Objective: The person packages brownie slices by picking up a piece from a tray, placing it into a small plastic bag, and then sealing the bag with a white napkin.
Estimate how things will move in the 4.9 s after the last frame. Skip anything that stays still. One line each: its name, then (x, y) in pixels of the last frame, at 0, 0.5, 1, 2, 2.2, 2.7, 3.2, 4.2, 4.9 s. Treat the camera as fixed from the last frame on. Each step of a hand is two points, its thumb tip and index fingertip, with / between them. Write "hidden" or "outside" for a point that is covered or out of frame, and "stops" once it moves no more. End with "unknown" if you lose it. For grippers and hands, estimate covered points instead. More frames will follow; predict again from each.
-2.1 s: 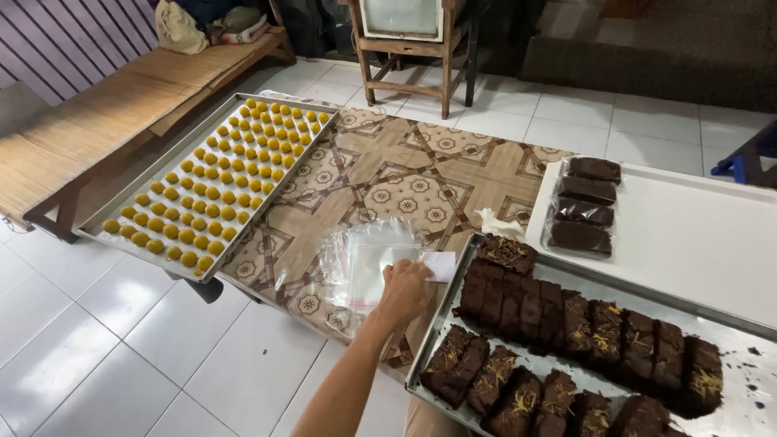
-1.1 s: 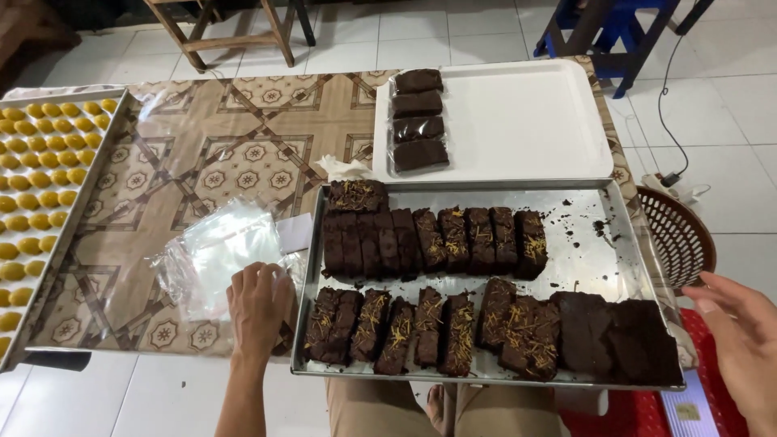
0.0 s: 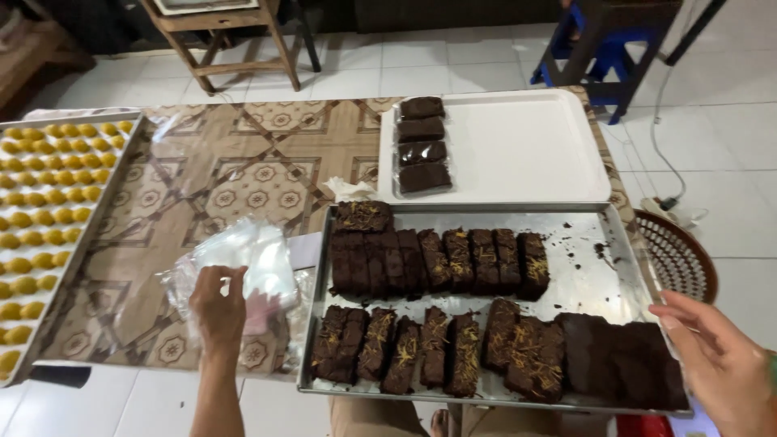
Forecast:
small clear plastic bag: (246, 261) (241, 267) (412, 279) (460, 319) (488, 315) (479, 324) (492, 350) (516, 366) (443, 363)
left hand: (243, 268)/(234, 278) (242, 252)/(229, 268) (430, 322)/(415, 352) (216, 268)/(221, 279) (220, 280)/(209, 276) (442, 321)/(447, 283) (477, 346)/(460, 360) (437, 324)/(480, 318) (422, 344)/(420, 313)
right hand: (668, 320)/(664, 293) (613, 306)/(612, 278) (431, 347)/(440, 285) (522, 290)/(512, 294) (530, 301)/(531, 312) (539, 306)/(533, 324) (566, 337)/(571, 308) (520, 369)/(503, 380) (429, 429)/(420, 352)

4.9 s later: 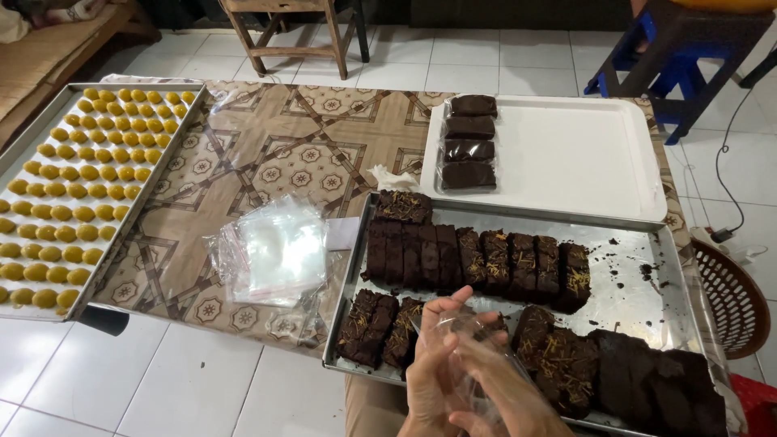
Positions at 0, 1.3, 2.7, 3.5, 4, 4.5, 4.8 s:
small clear plastic bag: (474, 358) (431, 327) (224, 254) (247, 245) (385, 296) (413, 292) (415, 293)
brownie slice with cheese topping: (573, 276) (573, 276) (573, 276) (573, 276) (573, 276) (583, 270) (590, 267)
left hand: (457, 335)/(455, 306) (374, 297)/(389, 290) (222, 243)/(222, 249) (230, 242)/(231, 245) (342, 261)/(346, 260) (370, 256)/(374, 255) (372, 258)/(377, 257)
right hand: (451, 421)/(450, 344) (565, 307)/(607, 249) (409, 357)/(396, 332) (515, 308)/(504, 278) (559, 308)/(590, 241) (589, 303)/(604, 242) (600, 300)/(611, 235)

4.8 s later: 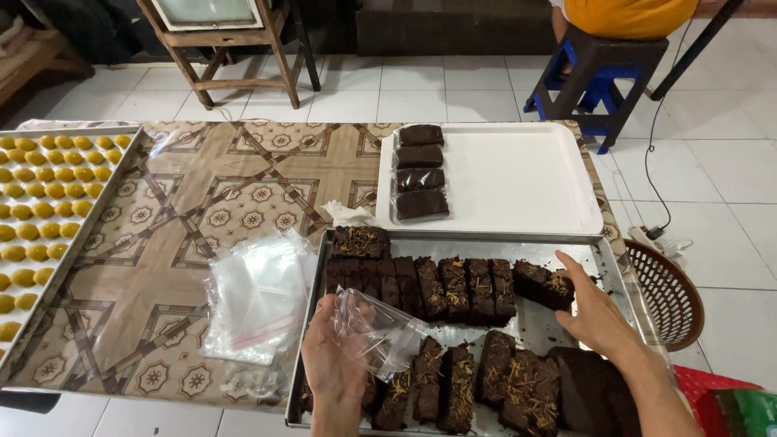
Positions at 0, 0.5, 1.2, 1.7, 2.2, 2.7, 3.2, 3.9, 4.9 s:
small clear plastic bag: (378, 331) (383, 330) (382, 329) (388, 327) (393, 327) (413, 311) (431, 301) (444, 316) (482, 331)
brownie slice with cheese topping: (543, 285) (543, 282) (540, 270) (537, 269) (542, 264) (574, 263) (525, 348) (515, 349) (502, 353)
left hand: (330, 300)/(336, 299) (336, 296)/(342, 297) (338, 296)/(344, 295) (345, 296)/(351, 296) (346, 296)/(351, 297) (362, 281)/(372, 283) (372, 270)/(379, 274) (374, 281)/(387, 275) (432, 311)/(430, 264)
right hand: (556, 315)/(559, 252) (551, 310)/(563, 279) (545, 290)/(555, 257) (542, 283)/(551, 257) (552, 276)/(563, 246) (592, 276)/(616, 260) (553, 342)/(549, 328) (533, 358)/(538, 334) (526, 357)/(521, 336)

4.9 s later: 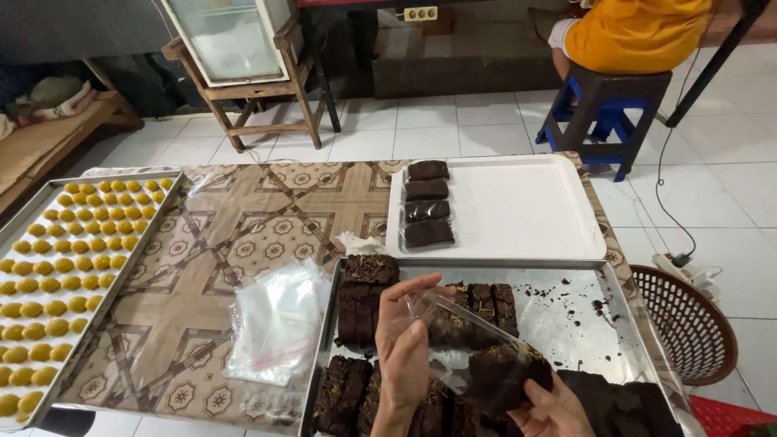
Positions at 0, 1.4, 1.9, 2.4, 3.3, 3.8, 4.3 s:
small clear plastic bag: (467, 340) (467, 339) (474, 336) (466, 327) (478, 312) (483, 317) (465, 319)
brownie slice with cheese topping: (507, 376) (495, 378) (488, 375) (485, 368) (500, 350) (502, 349) (488, 349)
left hand: (422, 321)/(423, 282) (407, 300)/(416, 276) (426, 307)/(435, 273) (445, 304)/(430, 261) (483, 329)/(491, 304) (448, 322)/(463, 286) (454, 312)/(469, 283)
right hand: (530, 379)/(527, 359) (506, 394)/(522, 361) (508, 379)/(509, 345) (502, 374)/(504, 334) (515, 358)/(516, 323) (518, 355)/(514, 319) (496, 375)/(500, 327)

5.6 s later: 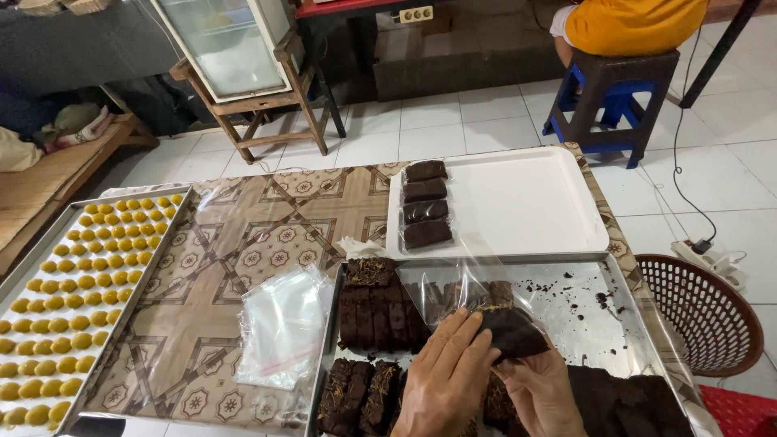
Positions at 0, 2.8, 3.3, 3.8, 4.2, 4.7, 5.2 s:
small clear plastic bag: (480, 310) (470, 308) (457, 323) (456, 322) (465, 325) (456, 329) (461, 339)
brownie slice with cheese topping: (507, 333) (506, 313) (467, 340) (469, 341) (476, 343) (466, 350) (471, 352)
left hand: (499, 353)/(487, 335) (529, 366)/(500, 310) (440, 328)/(448, 296) (445, 331)/(459, 303) (441, 327)/(470, 309) (418, 335)/(458, 305) (434, 330)/(468, 325)

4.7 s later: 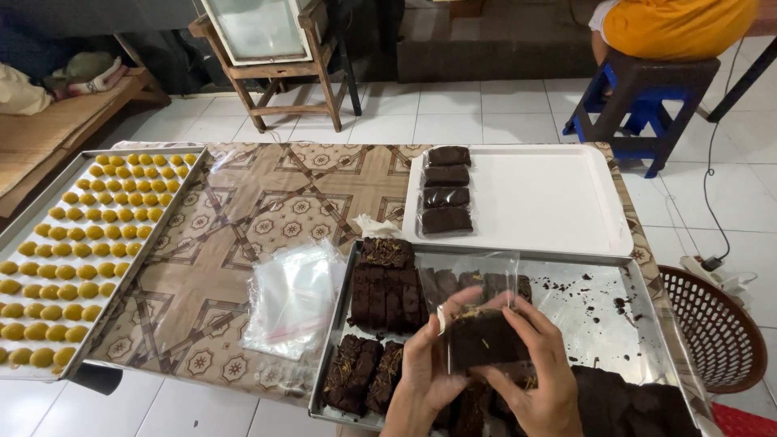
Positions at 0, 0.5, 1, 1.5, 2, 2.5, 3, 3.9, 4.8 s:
small clear plastic bag: (477, 318) (477, 329) (473, 330) (470, 327) (481, 324) (468, 326) (478, 339) (477, 337) (472, 321)
brownie slice with cheese topping: (486, 340) (487, 343) (481, 339) (482, 339) (488, 336) (475, 324) (485, 341) (480, 334) (469, 312)
left hand: (440, 320)/(481, 294) (452, 317)/(485, 316) (452, 318)/(486, 304) (450, 315)/(481, 315) (461, 328)/(482, 317) (434, 316)/(472, 288) (460, 330)/(494, 307) (471, 335)/(476, 319) (436, 350)/(472, 320)
right hand: (482, 365)/(507, 310) (482, 366)/(505, 310) (491, 363)/(506, 317) (469, 369)/(496, 308) (474, 365)/(506, 305) (503, 385)/(526, 355) (482, 378)/(508, 323) (508, 354)/(517, 318) (532, 324)/(517, 344)

